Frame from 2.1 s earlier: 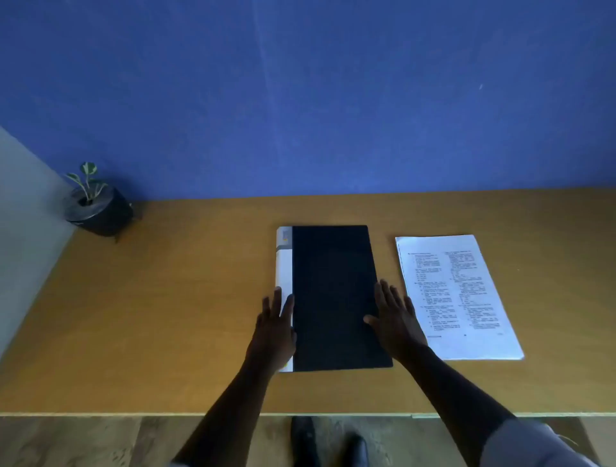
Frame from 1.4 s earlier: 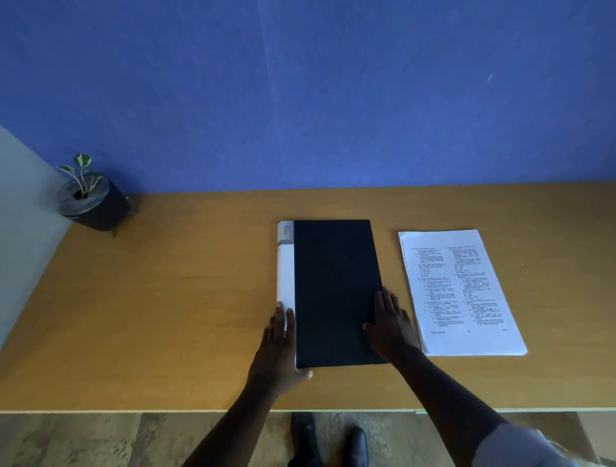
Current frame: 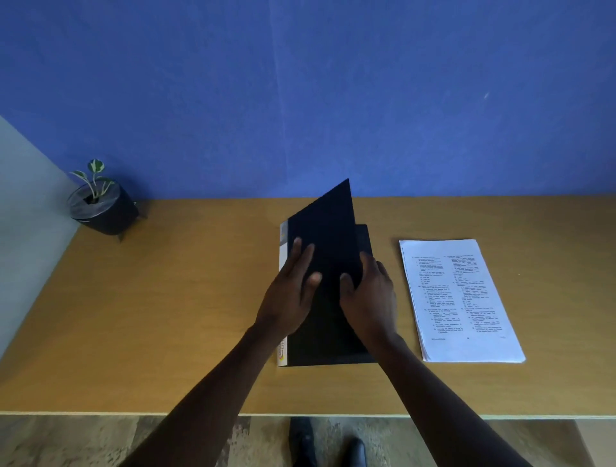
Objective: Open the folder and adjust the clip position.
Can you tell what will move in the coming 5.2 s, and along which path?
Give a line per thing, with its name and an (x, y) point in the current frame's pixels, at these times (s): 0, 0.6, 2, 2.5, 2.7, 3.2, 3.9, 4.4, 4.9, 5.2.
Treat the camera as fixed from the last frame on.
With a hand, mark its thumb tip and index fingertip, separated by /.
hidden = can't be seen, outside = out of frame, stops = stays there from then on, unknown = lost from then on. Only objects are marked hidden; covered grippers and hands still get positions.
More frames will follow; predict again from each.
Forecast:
black folder: (327, 284) (318, 294) (277, 293) stops
left hand: (318, 273)/(308, 241) (282, 231)/(282, 212) (195, 286)/(175, 269) (208, 300)/(188, 278) (228, 298)/(211, 275) (287, 300)/(265, 277) (291, 302)/(267, 279) (285, 281)/(273, 264) (281, 253)/(285, 256) (282, 250)/(285, 255)
right hand: (346, 272)/(359, 251) (283, 263)/(275, 257) (330, 309)/(344, 285) (330, 308)/(345, 285) (330, 308)/(345, 285) (333, 315)/(345, 287) stops

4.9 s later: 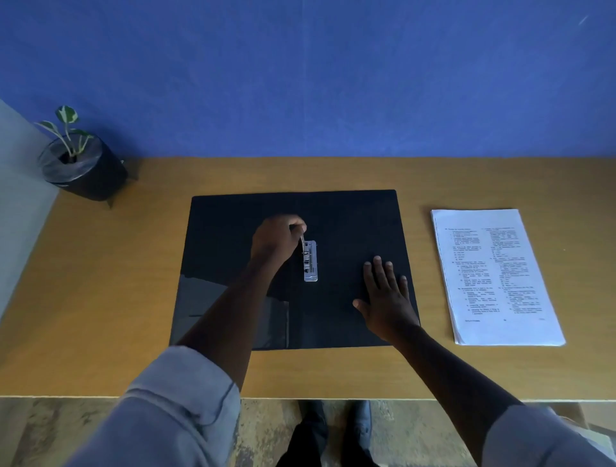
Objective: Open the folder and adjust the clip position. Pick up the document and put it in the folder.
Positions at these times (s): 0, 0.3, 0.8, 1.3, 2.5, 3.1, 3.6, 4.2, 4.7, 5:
left hand: (301, 226)/(305, 229) (301, 222)/(304, 226) (303, 226)/(302, 214) (306, 239)/(304, 212) (448, 285)/(436, 251) (464, 283)/(444, 270) (472, 273)/(451, 273) (474, 269)/(456, 269) (477, 271)/(471, 272) (470, 270)/(467, 265)
right hand: (356, 299)/(370, 263) (357, 299)/(371, 263) (357, 297)/(371, 264) (357, 294)/(376, 261) (484, 293)/(504, 261) (513, 303)/(529, 270) stops

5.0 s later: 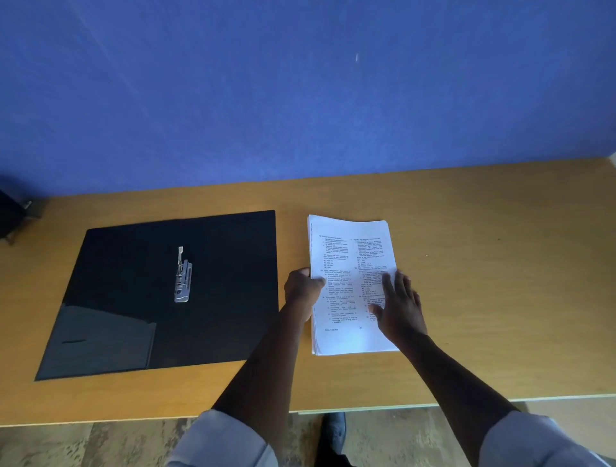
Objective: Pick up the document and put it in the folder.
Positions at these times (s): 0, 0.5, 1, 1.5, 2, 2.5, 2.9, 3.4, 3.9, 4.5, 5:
stack of printed papers: (355, 284) (325, 254) (291, 236) (288, 244) (292, 244) (273, 252) (242, 281) (231, 282) (226, 284) (222, 288) (221, 287)
left hand: (322, 280)/(324, 275) (283, 259)/(289, 252) (241, 248)/(245, 238) (236, 260)/(242, 254) (239, 257)/(239, 263) (224, 261)/(228, 264) (202, 289)/(204, 282) (187, 310)/(185, 314) (181, 312)/(181, 314) (171, 309)/(177, 312) (169, 307)/(175, 308)
right hand: (371, 308)/(387, 275) (363, 260)/(364, 253) (333, 249)/(332, 235) (329, 259)/(327, 247) (335, 261)/(330, 249) (316, 257)/(318, 247) (280, 278)/(280, 268) (268, 282)/(270, 274) (261, 282)/(264, 273) (259, 281)/(262, 273) (262, 283)/(268, 272)

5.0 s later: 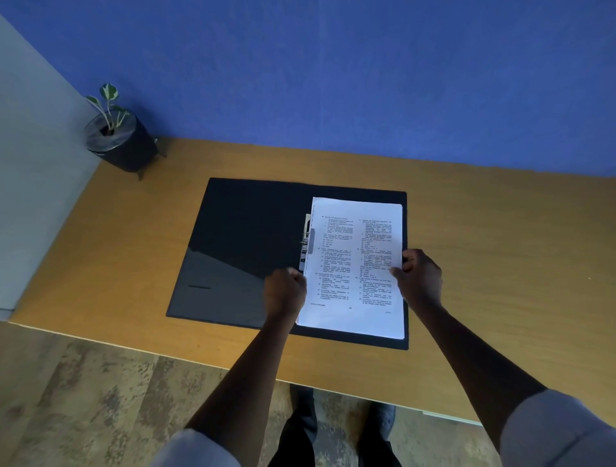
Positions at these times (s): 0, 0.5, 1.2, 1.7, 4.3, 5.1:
left hand: (299, 275)/(301, 277) (298, 274)/(301, 277) (296, 276)/(302, 275) (305, 318)/(306, 291) unknown
right hand: (392, 270)/(400, 261) (393, 270)/(398, 257) (407, 277)/(402, 271) (391, 335)/(394, 301) (371, 212)/(354, 195) (368, 208)/(354, 188)

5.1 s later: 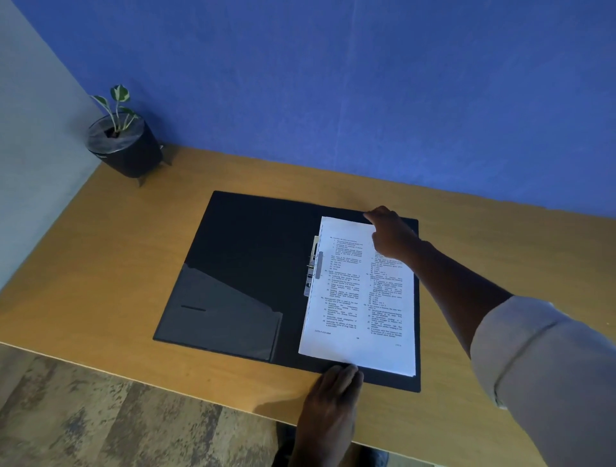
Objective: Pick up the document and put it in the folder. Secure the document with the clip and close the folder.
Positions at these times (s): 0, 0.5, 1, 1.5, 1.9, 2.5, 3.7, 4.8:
right hand: (381, 234)/(366, 212) (430, 339)/(415, 324) (422, 340)/(415, 315) (363, 302)/(380, 275) (344, 292)/(367, 265) stops

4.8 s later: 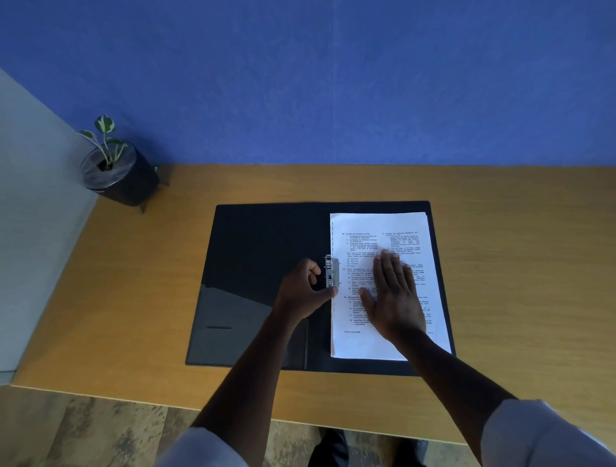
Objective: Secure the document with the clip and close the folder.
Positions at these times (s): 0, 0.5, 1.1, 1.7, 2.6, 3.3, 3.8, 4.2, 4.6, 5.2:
black folder: (319, 284) (319, 284) (319, 284) (317, 289) (314, 283) (320, 283) (366, 293) (388, 291) (393, 284) (382, 287)
left hand: (335, 290)/(319, 276) (318, 284)/(313, 275) (300, 351)/(275, 338) (211, 350)/(204, 365) (184, 264)/(191, 266) (232, 215)/(242, 214) (319, 217)/(314, 260) (394, 229)/(385, 262) (459, 251)/(435, 256) (459, 282)/(440, 281)
right hand: (364, 288)/(382, 257) (362, 289)/(380, 258) (364, 290)/(380, 257) (364, 291)/(380, 258) (363, 291)/(380, 260) (364, 290)/(384, 257) (418, 293)/(443, 260) (460, 302)/(482, 269) (483, 301)/(502, 268) (486, 300)/(502, 267)

